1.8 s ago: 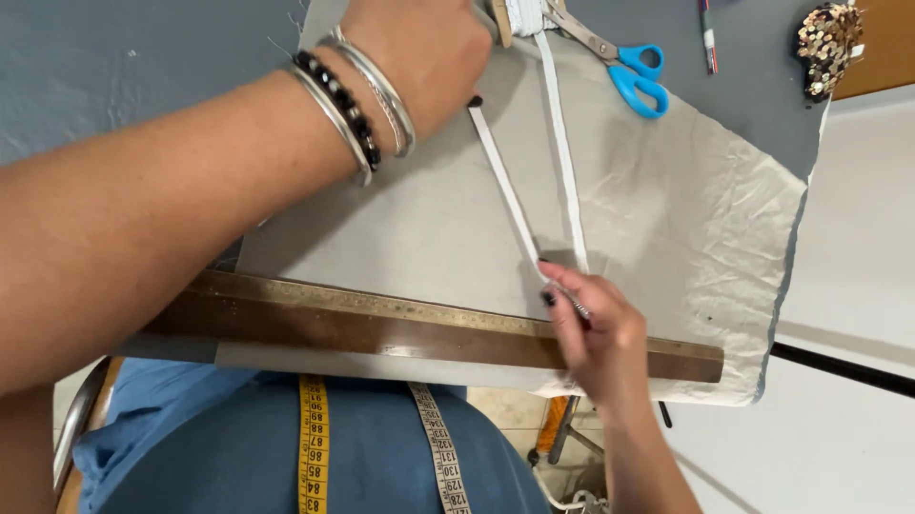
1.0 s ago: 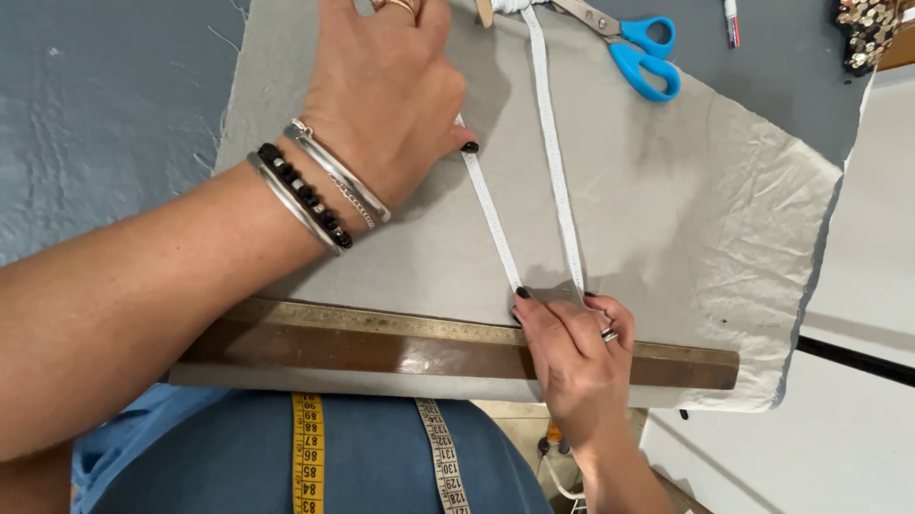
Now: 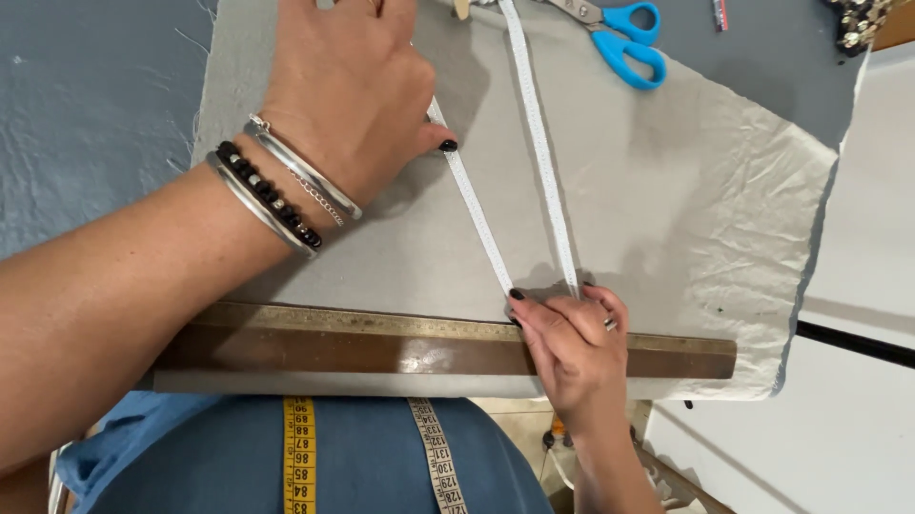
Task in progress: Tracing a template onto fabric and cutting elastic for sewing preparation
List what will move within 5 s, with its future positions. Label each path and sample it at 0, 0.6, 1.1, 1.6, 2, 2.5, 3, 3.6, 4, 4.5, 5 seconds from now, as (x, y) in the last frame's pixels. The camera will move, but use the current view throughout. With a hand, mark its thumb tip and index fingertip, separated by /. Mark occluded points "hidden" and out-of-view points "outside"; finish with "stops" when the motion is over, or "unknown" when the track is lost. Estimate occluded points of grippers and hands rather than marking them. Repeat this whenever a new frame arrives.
left hand: (453, 142)/(392, 85) (356, 46)/(362, 59) (355, 58)/(363, 73) (448, 145)/(418, 96) (442, 125)/(435, 105) (476, 106)/(493, 80) (455, 103)/(460, 81) outside (460, 131)/(445, 88) (457, 162)/(416, 95) (453, 175)/(411, 89)
right hand: (520, 313)/(514, 304) (534, 323)/(516, 311) (519, 328)/(514, 308) (513, 327)/(502, 315) (505, 243)/(483, 207) unknown

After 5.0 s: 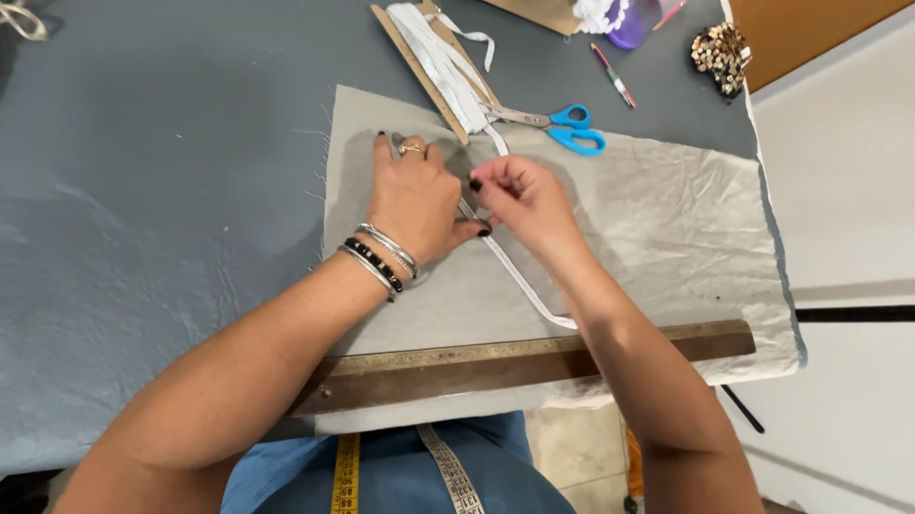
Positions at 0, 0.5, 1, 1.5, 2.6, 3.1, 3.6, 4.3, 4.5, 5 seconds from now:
white elastic band: (526, 290) (517, 280) (452, 191) (449, 190) (447, 184) (448, 183) (451, 188) (475, 223) (504, 258) (448, 181)
left hand: (479, 232)/(439, 185) (432, 200)/(420, 172) (425, 164)/(419, 159) (384, 193)/(386, 198) (414, 176)/(408, 177) (419, 171)/(418, 176) (416, 174)/(417, 185) (425, 174)/(430, 165) (419, 175)/(428, 168) (406, 178)/(423, 165)
right hand: (480, 186)/(477, 177) (449, 180)/(450, 171) (460, 194)/(455, 188) (458, 188)/(457, 182) stops

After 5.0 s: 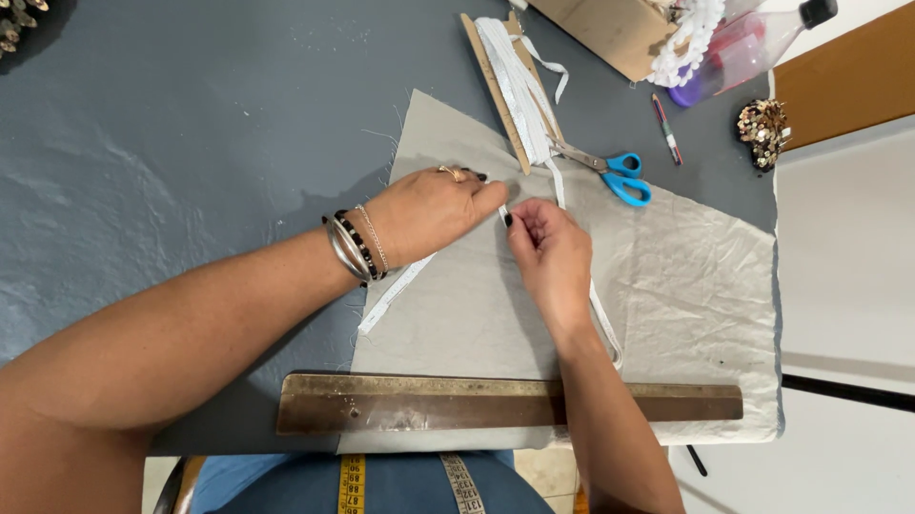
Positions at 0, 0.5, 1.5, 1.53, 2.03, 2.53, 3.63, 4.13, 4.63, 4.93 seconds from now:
white elastic band: (505, 213) (506, 215) (516, 240) (517, 244) (519, 257) (551, 321) stops
left hand: (471, 206)/(493, 198) (476, 198)/(493, 200) (483, 214)/(497, 210) (483, 213)/(496, 210) (481, 213)/(489, 211) (462, 172)/(489, 170) outside unknown
right hand: (512, 224)/(513, 219) (513, 220)/(515, 215) (518, 257)/(521, 233) (520, 262)/(521, 239) (536, 293)/(530, 280) (556, 235)/(531, 210) (419, 320)/(394, 293) (535, 357)/(521, 343) (576, 331)/(596, 322) (605, 313)/(653, 291)

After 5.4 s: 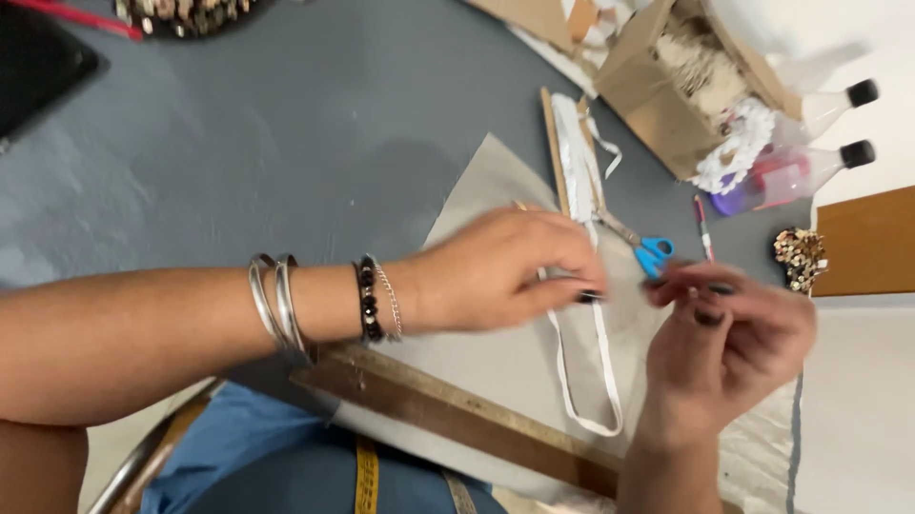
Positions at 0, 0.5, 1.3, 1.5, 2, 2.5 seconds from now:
white elastic band: (559, 350) (553, 330) (552, 338) (552, 338) (548, 354) (566, 374)
silver sewing pin: (600, 298) (571, 264) (542, 230) (536, 224) stops
silver sewing pin: (692, 293) (668, 301) (644, 309) (647, 385) hidden hidden
left hand: (595, 290)/(592, 301) (506, 233)/(498, 234) (510, 253)/(521, 249) (511, 316)/(551, 306) (534, 334)/(575, 331) (533, 336)/(567, 323)
right hand: (709, 302)/(704, 303) (569, 231)/(567, 217) (648, 319)/(661, 304) (658, 393)/(663, 388) (601, 431)/(600, 406) (615, 418)/(617, 419)

